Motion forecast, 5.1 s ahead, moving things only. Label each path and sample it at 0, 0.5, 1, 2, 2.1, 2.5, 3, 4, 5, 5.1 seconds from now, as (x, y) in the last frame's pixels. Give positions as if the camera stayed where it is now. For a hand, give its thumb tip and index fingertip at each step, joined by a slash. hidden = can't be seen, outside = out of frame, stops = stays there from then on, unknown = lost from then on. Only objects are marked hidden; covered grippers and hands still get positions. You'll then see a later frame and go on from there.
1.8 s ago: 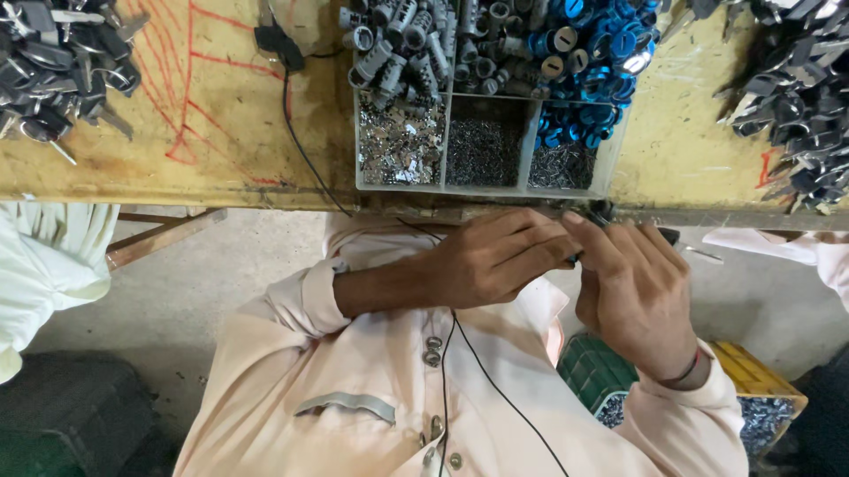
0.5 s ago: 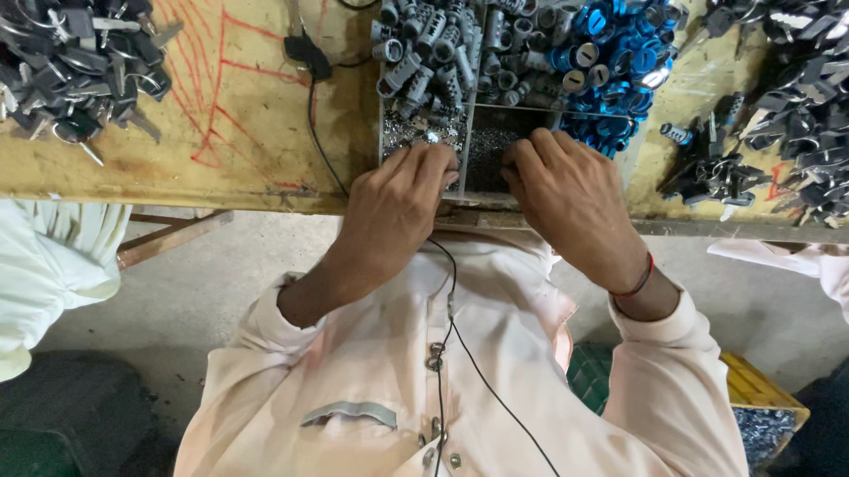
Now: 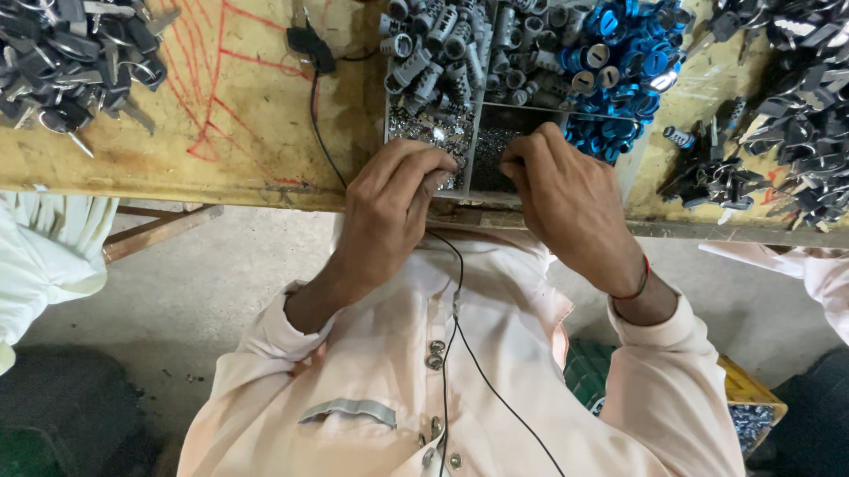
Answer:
left hand: (443, 173)/(442, 162) (513, 200)/(516, 182) (510, 209)/(519, 190) (512, 211)/(513, 205) (515, 211)/(514, 207) (511, 212)/(511, 199) (522, 222)/(526, 214) (503, 251)/(514, 248) (497, 263)/(503, 252) (499, 263)/(507, 252)
right hand: (509, 169)/(515, 156) (535, 199)/(533, 194) (534, 201)/(523, 193) (580, 197)/(590, 192) (575, 193)/(593, 192) (599, 177)/(604, 170) (528, 239)/(537, 233) (511, 252)/(527, 238) (477, 118)/(485, 102) (469, 117)/(469, 94)

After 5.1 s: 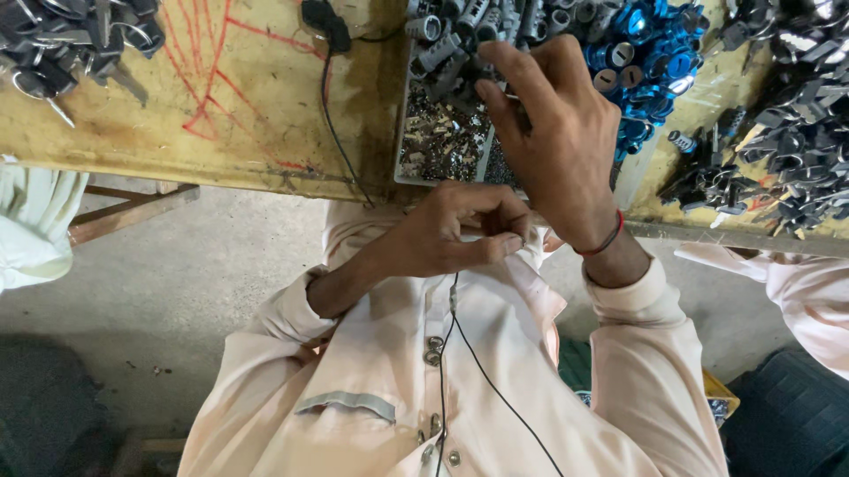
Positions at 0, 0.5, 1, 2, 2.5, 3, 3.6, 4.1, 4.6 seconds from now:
bunch of black-headed keys with lock cylinders: (712, 174) (712, 174) (712, 174) (712, 174) (712, 174) (712, 174) (712, 174) (732, 159) (709, 199)
grey lock cylinder: hidden (535, 208) (529, 214) (542, 215) (543, 200) (543, 198) (543, 196) (545, 190) (580, 225)
blue lock cap: hidden hidden hidden hidden (581, 192) (570, 196) (556, 202) (557, 196) (594, 232)
left hand: (515, 244)/(522, 234) (511, 216)/(507, 211) (519, 214)/(510, 210) (535, 225)/(541, 209) (531, 220)/(546, 209) (534, 248)/(564, 224) (540, 200)/(565, 184) (541, 198)/(568, 180) (581, 242)/(603, 220)
right hand: (491, 92)/(496, 66) (536, 211)/(532, 186) (550, 219)/(540, 201) (645, 135)/(632, 103) (605, 184)/(596, 173) (560, 228)/(566, 195) (730, 186)/(752, 167) (712, 161)/(736, 151) unknown

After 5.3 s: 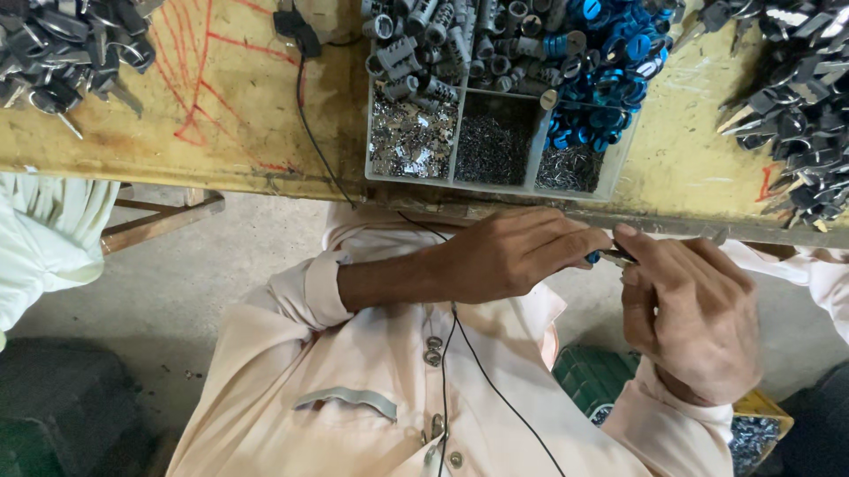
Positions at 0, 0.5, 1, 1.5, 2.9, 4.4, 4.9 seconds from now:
bunch of black-headed keys with lock cylinders: (626, 253) (612, 272) (790, 231) (682, 147) stops
blue lock cap: (593, 257) (596, 278) hidden hidden hidden hidden hidden
left hand: (577, 272)/(606, 237) (586, 291)/(597, 265) (535, 220)/(546, 168) (422, 160)/(428, 147) (489, 183)/(499, 169) (498, 193)/(499, 185) (497, 194)/(498, 185)
right hand: (635, 263)/(639, 227) (613, 272)/(612, 232) (788, 192)/outside (507, 173)/(509, 159) (520, 183)/(516, 183) (572, 173)/(584, 165) (583, 156)/(596, 153)

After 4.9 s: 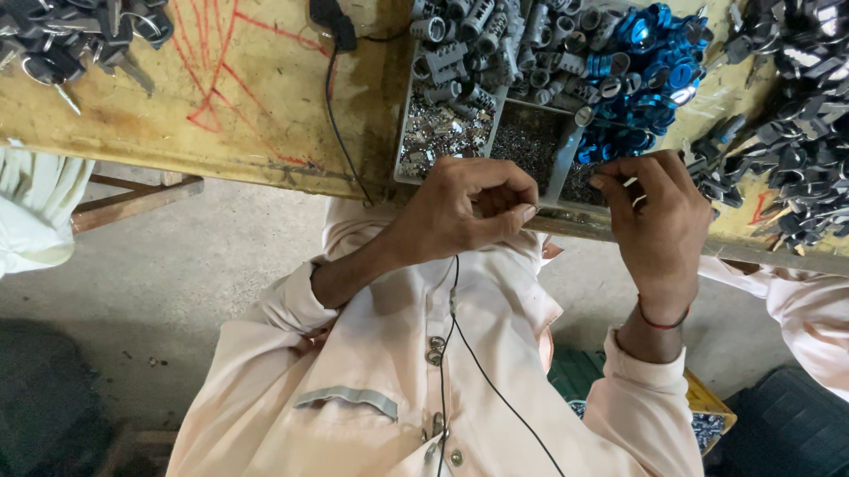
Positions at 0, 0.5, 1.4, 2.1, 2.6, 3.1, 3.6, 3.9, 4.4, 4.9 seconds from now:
grey lock cylinder: hidden hidden hidden hidden hidden (529, 200) (523, 208) (548, 219) (534, 227) (542, 210)
left hand: (526, 211)/(527, 202) (527, 198)/(537, 192) (537, 207)/(545, 197) (522, 229)/(526, 223) (499, 237)/(503, 237) (506, 204)/(501, 204) (521, 212)/(505, 207) (539, 228)/(551, 202) (525, 235)/(532, 220) (518, 225)/(534, 214)
right hand: (601, 177)/(615, 176) (550, 198)/(560, 200) (558, 207)/(559, 213) (521, 234)/(542, 223) (493, 127)/(509, 111) (528, 201)/(527, 176) (547, 226)/(539, 196) (541, 224)/(566, 194) (580, 148)/(593, 139) (574, 210)/(564, 191)

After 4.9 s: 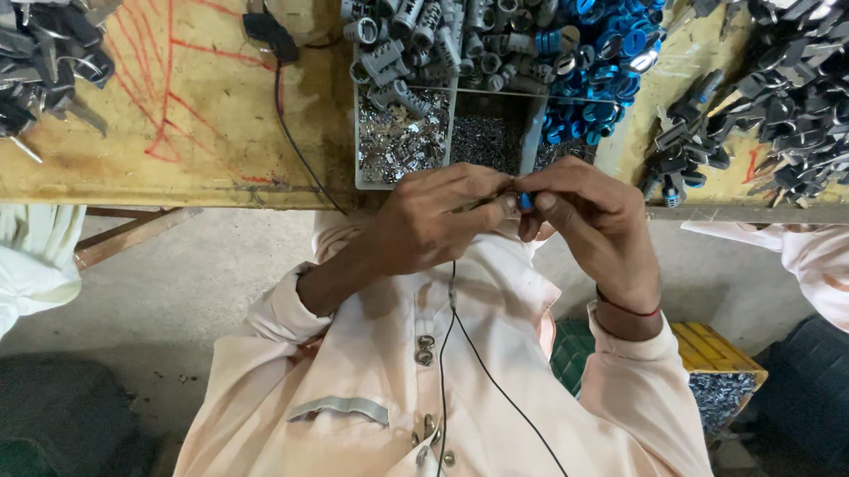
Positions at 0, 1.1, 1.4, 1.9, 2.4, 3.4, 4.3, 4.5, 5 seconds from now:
bunch of black-headed keys with lock cylinders: (683, 146) (683, 146) (683, 146) (686, 148) (746, 240) (579, 251) (680, 111) stops
grey lock cylinder: (511, 201) (503, 198) (501, 197) (498, 178) (557, 217) hidden hidden hidden hidden
blue lock cap: (525, 201) (518, 200) (516, 200) (512, 183) (573, 222) hidden hidden hidden hidden
left hand: (490, 219)/(502, 207) (528, 235)/(538, 207) (510, 202)/(527, 177) (492, 187)/(517, 165) (563, 238)/(584, 206) (557, 270)/(553, 254) (421, 167)/(422, 153) (409, 161)/(413, 155) (415, 167)/(405, 158)
right hand: (545, 197)/(532, 179) (534, 218)/(552, 190) (760, 151)/(749, 134) (678, 151)/(703, 128) (812, 269)/(782, 269) (580, 241)/(593, 196) (589, 180)/(597, 143) (483, 170)/(490, 160) (484, 152)/(487, 149)

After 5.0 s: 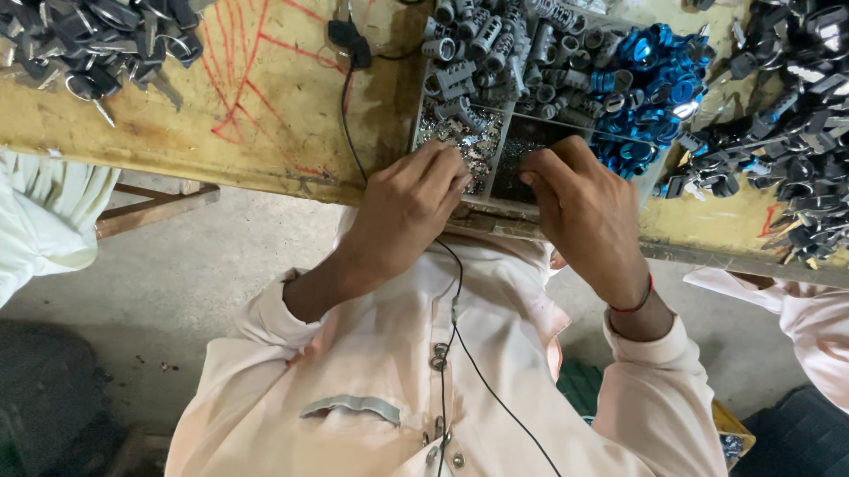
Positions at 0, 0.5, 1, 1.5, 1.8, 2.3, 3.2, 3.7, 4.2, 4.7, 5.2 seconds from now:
left hand: (462, 182)/(456, 173) (451, 183)/(469, 168) (445, 181)/(462, 165) (513, 215)/(521, 198) (535, 218)/(544, 203) (537, 216)/(548, 190) (537, 214)/(536, 203) (555, 222)/(557, 214) (554, 232)/(559, 223) (547, 228)/(552, 223) (515, 216)/(519, 210)
right hand: (526, 177)/(530, 174) (537, 181)/(543, 171) (545, 177)/(547, 168) (549, 214)/(547, 205) (564, 216)/(563, 207) (558, 218)/(563, 213) (600, 201)/(617, 200) (570, 234)/(581, 226) (563, 239)/(574, 234) (561, 229)/(568, 232) (576, 174)/(588, 157)

